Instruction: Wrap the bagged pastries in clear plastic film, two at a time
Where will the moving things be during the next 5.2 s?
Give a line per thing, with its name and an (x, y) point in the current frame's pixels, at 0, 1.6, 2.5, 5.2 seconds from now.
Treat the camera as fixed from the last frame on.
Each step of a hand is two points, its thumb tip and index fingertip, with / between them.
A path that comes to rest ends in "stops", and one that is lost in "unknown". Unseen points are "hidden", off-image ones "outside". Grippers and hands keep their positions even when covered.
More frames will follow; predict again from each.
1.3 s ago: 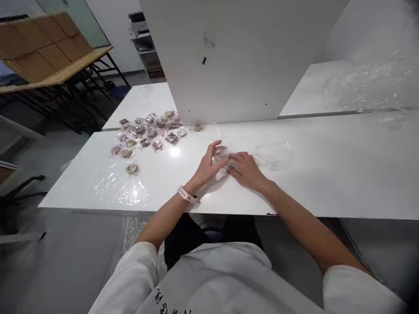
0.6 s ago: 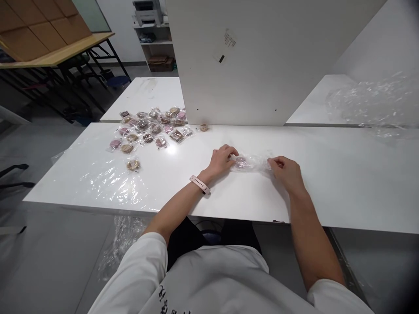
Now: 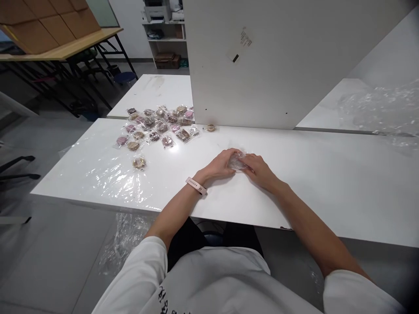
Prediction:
film-wrapped pastry bundle: (237, 161) (312, 124) (312, 124) hidden
clear plastic film sheet: hidden hidden (321, 180) (261, 169)
left hand: (236, 170)/(242, 155) (226, 154)/(231, 152) (231, 150)/(231, 156) (180, 168)/(190, 165)
right hand: (241, 168)/(234, 161) (337, 116)/(340, 110) (229, 219)/(227, 196) (342, 154)/(337, 156)

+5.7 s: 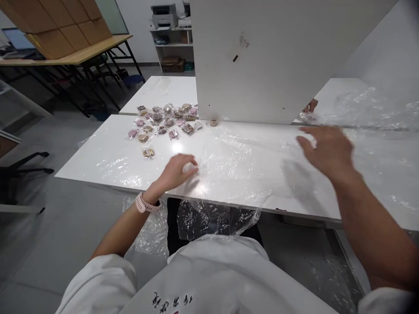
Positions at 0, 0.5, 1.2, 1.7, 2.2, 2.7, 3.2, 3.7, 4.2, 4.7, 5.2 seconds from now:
clear plastic film sheet: (239, 170) (241, 169) (241, 167) (245, 166) (247, 166) (247, 164) (245, 161) (248, 165) (247, 166) (247, 166) (249, 172)
bagged round tan pastry: (149, 153) (149, 153) (149, 153) (149, 153) (149, 153) (223, 177) (225, 176) (226, 181) (227, 184) (227, 184) (227, 196)
bagged round pink pastry: (174, 134) (174, 134) (174, 134) (174, 134) (174, 134) (233, 173) (234, 176) (240, 186) (242, 187) (240, 188) (242, 199)
left hand: (195, 167)/(195, 164) (171, 151)/(171, 145) (179, 137)/(180, 132) (243, 187)/(250, 175) (207, 211)/(216, 199) (207, 176)/(210, 168) (218, 179)/(225, 168) (219, 180)/(210, 184) (221, 167)/(219, 159) (201, 171)/(203, 165) (215, 197)/(224, 192)
right hand: (292, 139)/(294, 133) (225, 177)/(218, 165) (241, 157)/(237, 150) (241, 147)/(238, 140) (242, 214)/(233, 206) (232, 168)/(233, 170) (236, 171)/(232, 162) (242, 181)/(240, 179) (249, 181)/(244, 182) (249, 181)/(239, 182) (251, 205)/(242, 191)

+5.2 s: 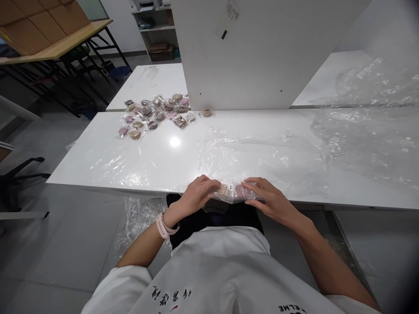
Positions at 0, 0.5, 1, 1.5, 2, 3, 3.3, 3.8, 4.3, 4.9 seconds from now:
clear plastic film sheet: (245, 164) (249, 163) (248, 162) (250, 158) (262, 158) (257, 149) (248, 149) (237, 152) (237, 158) (233, 158)
bagged round tan pastry: (223, 190) (225, 178) (224, 168) (224, 161) hidden hidden hidden hidden hidden hidden
bagged round pink pastry: (240, 191) (242, 178) (239, 169) hidden hidden hidden hidden hidden hidden hidden
left hand: (211, 192)/(220, 186) (218, 178)/(220, 168) (215, 161)/(215, 164) (180, 167)/(186, 165) (236, 172)/(236, 160) (237, 176)/(241, 164) (237, 175)/(239, 166) (224, 168)/(233, 158) (234, 169)/(230, 167) (230, 159)/(226, 152)
right hand: (248, 198)/(239, 184) (248, 176)/(246, 169) (244, 165)/(242, 168) (231, 178)/(222, 170) (235, 179)/(228, 173) (311, 148)/(301, 148) (247, 164)/(236, 155) (241, 167)/(232, 156) (244, 167)/(237, 162) (238, 154)/(237, 152)

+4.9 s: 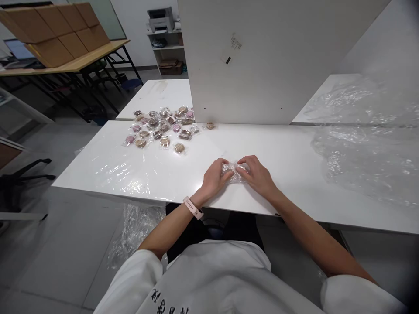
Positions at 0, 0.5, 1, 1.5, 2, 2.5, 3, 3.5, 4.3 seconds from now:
clear plastic film sheet: (234, 171) (234, 159) (268, 154) (285, 135) (305, 114) (305, 114) hidden hidden hidden
clear plastic film sheet: hidden hidden hidden hidden (341, 160) (343, 182) (256, 190) (248, 182) (250, 179)
bagged round tan pastry: (179, 147) (179, 147) (179, 147) (179, 147) (179, 147) (179, 147) (179, 147) (185, 145) (196, 141)
left hand: (231, 172)/(228, 165) (234, 153)/(230, 148) (247, 156)/(246, 153) (244, 159)/(248, 157) (247, 148)/(248, 150) (261, 173)/(271, 163) (181, 157)/(168, 142) (190, 151)/(190, 149) (201, 143)/(200, 143)
right hand: (239, 168)/(238, 165) (238, 161)/(238, 163) (270, 150)/(268, 151) unknown

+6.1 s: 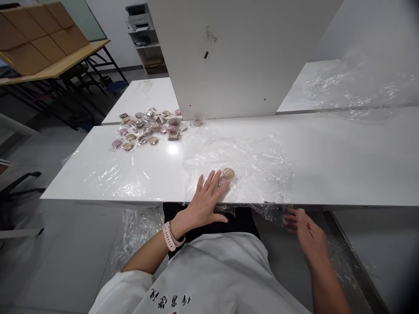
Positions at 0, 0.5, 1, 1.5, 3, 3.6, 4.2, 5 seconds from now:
clear plastic film sheet: (239, 170) (233, 166) (229, 161) (234, 166) (233, 164) (237, 164) (210, 155) (213, 161)
bagged round pink pastry: (223, 181) (222, 184) (207, 183) (208, 182) (201, 168) hidden hidden hidden
bagged round tan pastry: (228, 173) (228, 173) (215, 174) (221, 181) (213, 170) (219, 169) hidden hidden
left hand: (228, 219)/(232, 181) (200, 184)/(202, 190) (195, 181)/(192, 169) (206, 177)/(203, 177) (201, 166)/(197, 164) (211, 174)/(217, 173) (210, 174)/(215, 163) (212, 171)/(212, 163)

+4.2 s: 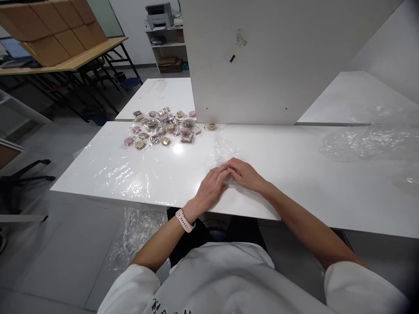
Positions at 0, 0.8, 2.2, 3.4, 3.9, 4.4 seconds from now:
clear plastic film sheet: hidden hidden hidden (247, 186) (312, 105) (264, 180)
left hand: (224, 183)/(231, 172) (226, 180)/(227, 171) (231, 159)/(233, 148) (223, 172)/(229, 164) (187, 144)/(179, 95) (240, 208)/(241, 189)
right hand: (230, 169)/(223, 169) (234, 174)/(234, 169) unknown

